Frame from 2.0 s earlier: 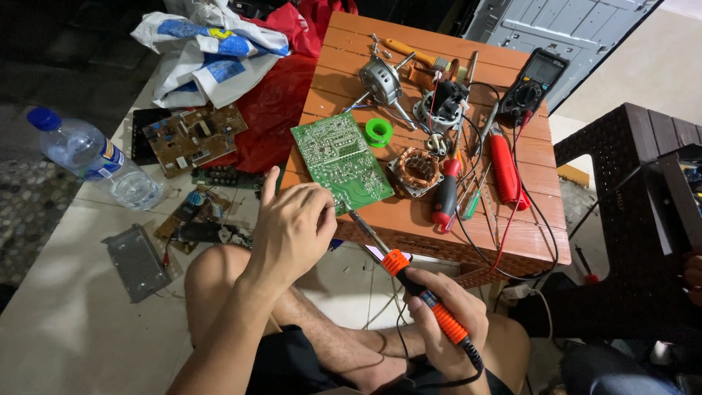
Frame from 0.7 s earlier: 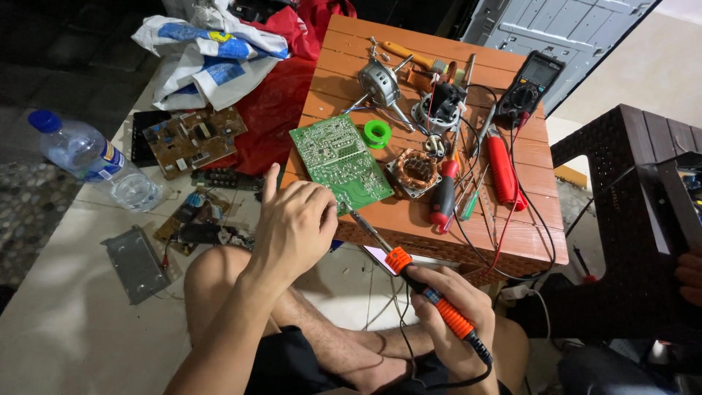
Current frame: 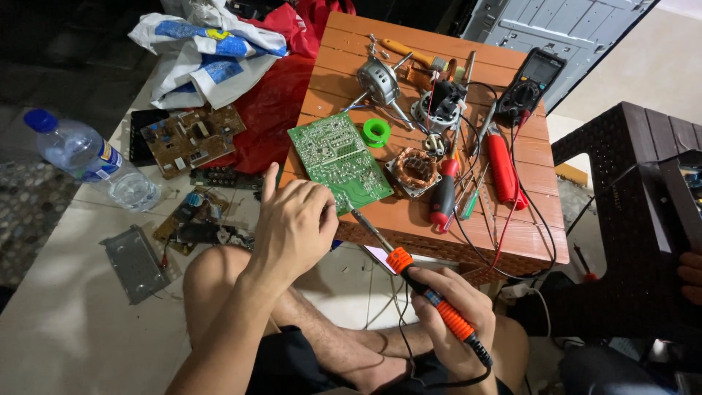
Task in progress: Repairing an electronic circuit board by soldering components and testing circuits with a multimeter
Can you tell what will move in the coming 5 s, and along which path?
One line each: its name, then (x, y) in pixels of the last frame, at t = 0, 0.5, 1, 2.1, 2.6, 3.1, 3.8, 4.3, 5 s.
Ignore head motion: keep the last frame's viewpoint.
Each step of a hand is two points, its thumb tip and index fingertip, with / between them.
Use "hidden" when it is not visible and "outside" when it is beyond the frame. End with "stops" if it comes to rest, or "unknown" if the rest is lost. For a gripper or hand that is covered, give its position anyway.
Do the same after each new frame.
orange and black soldering iron: (411, 273) (410, 272) (412, 270) (412, 273) (423, 273) (449, 274) (416, 230) (360, 182) (377, 158)
left hand: (327, 205)/(329, 203) (329, 206)/(330, 205) (329, 205)/(330, 203) (325, 206)/(326, 204) (327, 206)/(327, 203) (335, 93)/(335, 94) (276, 170)/(276, 160) (318, 227)/(319, 221) (324, 197)/(326, 181)
right hand: (411, 304)/(409, 274) (411, 304)/(407, 273) (416, 302)/(411, 271) (417, 306)/(411, 274) (430, 306)/(427, 275) (456, 311)/(457, 279) (400, 271)/(406, 245) (359, 212)/(349, 186) (364, 184)/(364, 167)

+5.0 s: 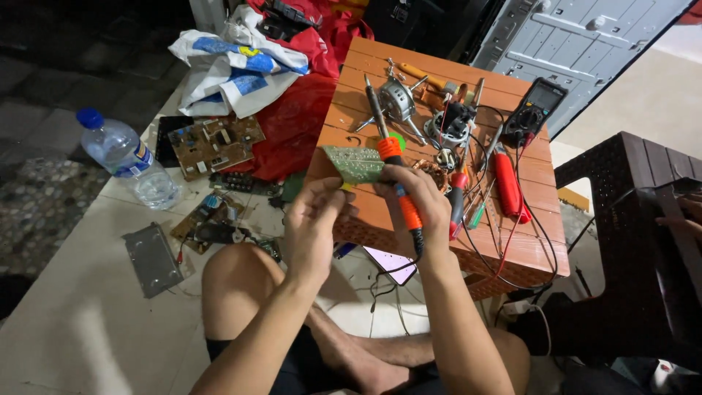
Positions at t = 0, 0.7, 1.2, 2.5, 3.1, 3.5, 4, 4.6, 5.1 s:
orange and black soldering iron: (394, 162) (371, 200) (412, 256) (414, 288) (414, 291) stops
green circuit board: (358, 166) (354, 182) (365, 191) stops
left hand: (341, 196)/(343, 182) (347, 219)/(347, 218) (352, 234)/(350, 224) (355, 232)/(355, 234) (354, 240)/(331, 223) (353, 239)/(350, 230) stops
right hand: (380, 186)/(382, 169) (365, 221)/(364, 207) (410, 283)/(416, 259) (420, 309)/(420, 287) (422, 313)/(419, 289) (422, 317)/(422, 294) (423, 318)/(420, 295) (413, 322)/(410, 297) (415, 324)/(411, 299)

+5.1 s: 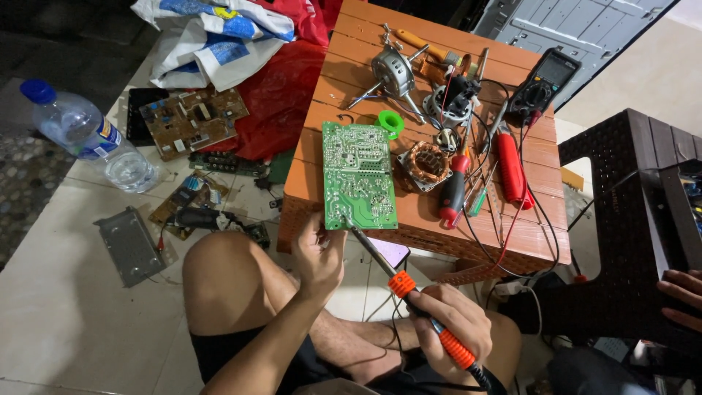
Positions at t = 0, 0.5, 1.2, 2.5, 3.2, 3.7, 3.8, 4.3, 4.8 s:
left hand: (347, 227)/(342, 218) (346, 228)/(342, 218) (345, 229)/(343, 220) (339, 233)/(343, 227) (340, 233)/(344, 224) (340, 231)/(343, 222) (338, 232)/(342, 220) (338, 232)/(343, 224) (343, 235)/(347, 233)

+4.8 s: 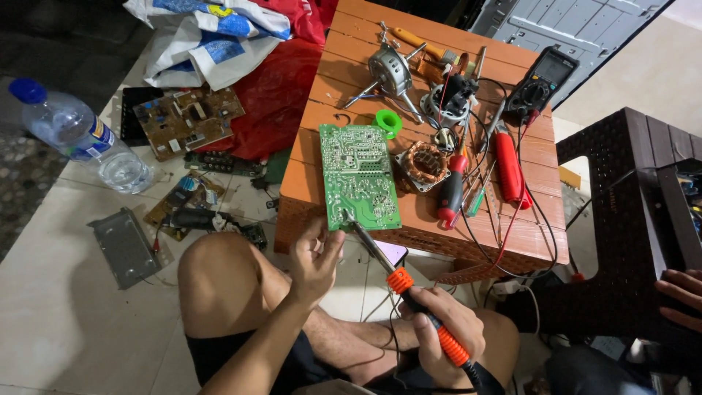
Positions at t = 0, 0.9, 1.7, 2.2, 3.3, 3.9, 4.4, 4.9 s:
orange and black soldering iron: (409, 292) (412, 294) (419, 297) (422, 299) (385, 221) (359, 214) (361, 216) (391, 161)
left hand: (340, 236)/(344, 234) (338, 234)/(346, 223) (345, 233)/(350, 227) (339, 231)/(345, 229) (322, 209)/(323, 210) (332, 225)/(332, 224) (333, 228)/(336, 232) (334, 202)/(340, 192)
right hand: (411, 316)/(412, 291) (418, 320)/(415, 293) (427, 322)/(423, 294) (431, 326)/(428, 297) (363, 252)/(373, 223) (350, 235)/(349, 218) (352, 237)/(352, 220) (378, 188)/(382, 165)

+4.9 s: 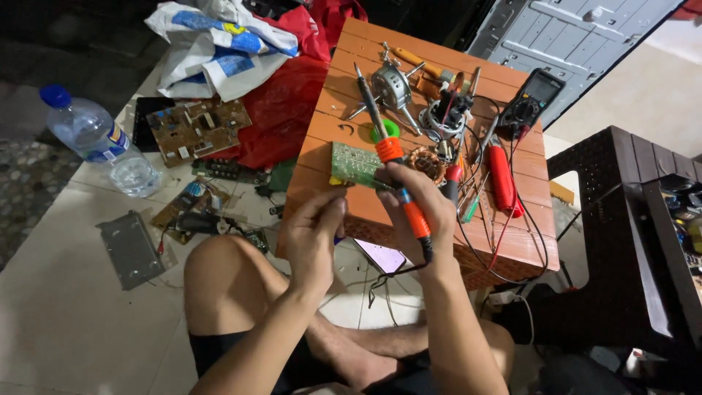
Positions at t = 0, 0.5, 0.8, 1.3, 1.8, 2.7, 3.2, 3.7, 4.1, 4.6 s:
orange and black soldering iron: (395, 163) (383, 165) (370, 204) (420, 278) (416, 287) stops
green circuit board: (361, 166) (351, 167) (356, 183) (361, 188) stops
left hand: (340, 202)/(346, 194) (341, 189)/(344, 189) (337, 217)/(340, 228) (332, 230)/(338, 232) (337, 235)/(341, 223) (331, 236)/(328, 225) (333, 235)/(333, 225) (331, 234)/(329, 228) (334, 237)/(333, 220) (339, 236)/(343, 228)
right hand: (382, 189)/(387, 167) (371, 193)/(376, 168) (360, 227)/(363, 207) (427, 304)/(425, 277) (428, 305)/(422, 286) (421, 303)/(413, 281) (419, 304)/(412, 281) (419, 303)/(413, 282) (419, 303)/(413, 282) (425, 305)/(415, 284)

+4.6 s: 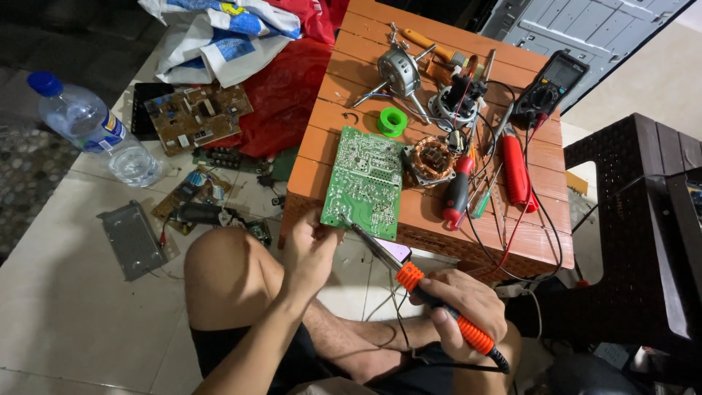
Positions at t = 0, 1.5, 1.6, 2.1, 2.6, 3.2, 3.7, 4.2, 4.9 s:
orange and black soldering iron: (421, 286) (420, 284) (421, 282) (427, 274) (394, 267) (148, 191) (69, 217) (105, 201) (51, 271)
tiny electronic component: hidden hidden hidden (315, 242) (273, 245) hidden hidden hidden hidden
left hand: (342, 231)/(346, 223) (342, 232)/(351, 230) (342, 234)/(350, 235) (314, 257)/(309, 249) (271, 261)/(265, 252) (117, 369)/(111, 368) (122, 368)/(119, 368) (128, 362)/(129, 359) unknown
right hand: (431, 308)/(421, 286) (427, 306)/(419, 282) (432, 304)/(422, 280) (440, 302)/(434, 273) (395, 311)/(407, 281) (159, 239)/(154, 199) (86, 240)/(53, 226) (137, 218)/(99, 209) (79, 267)/(61, 257)

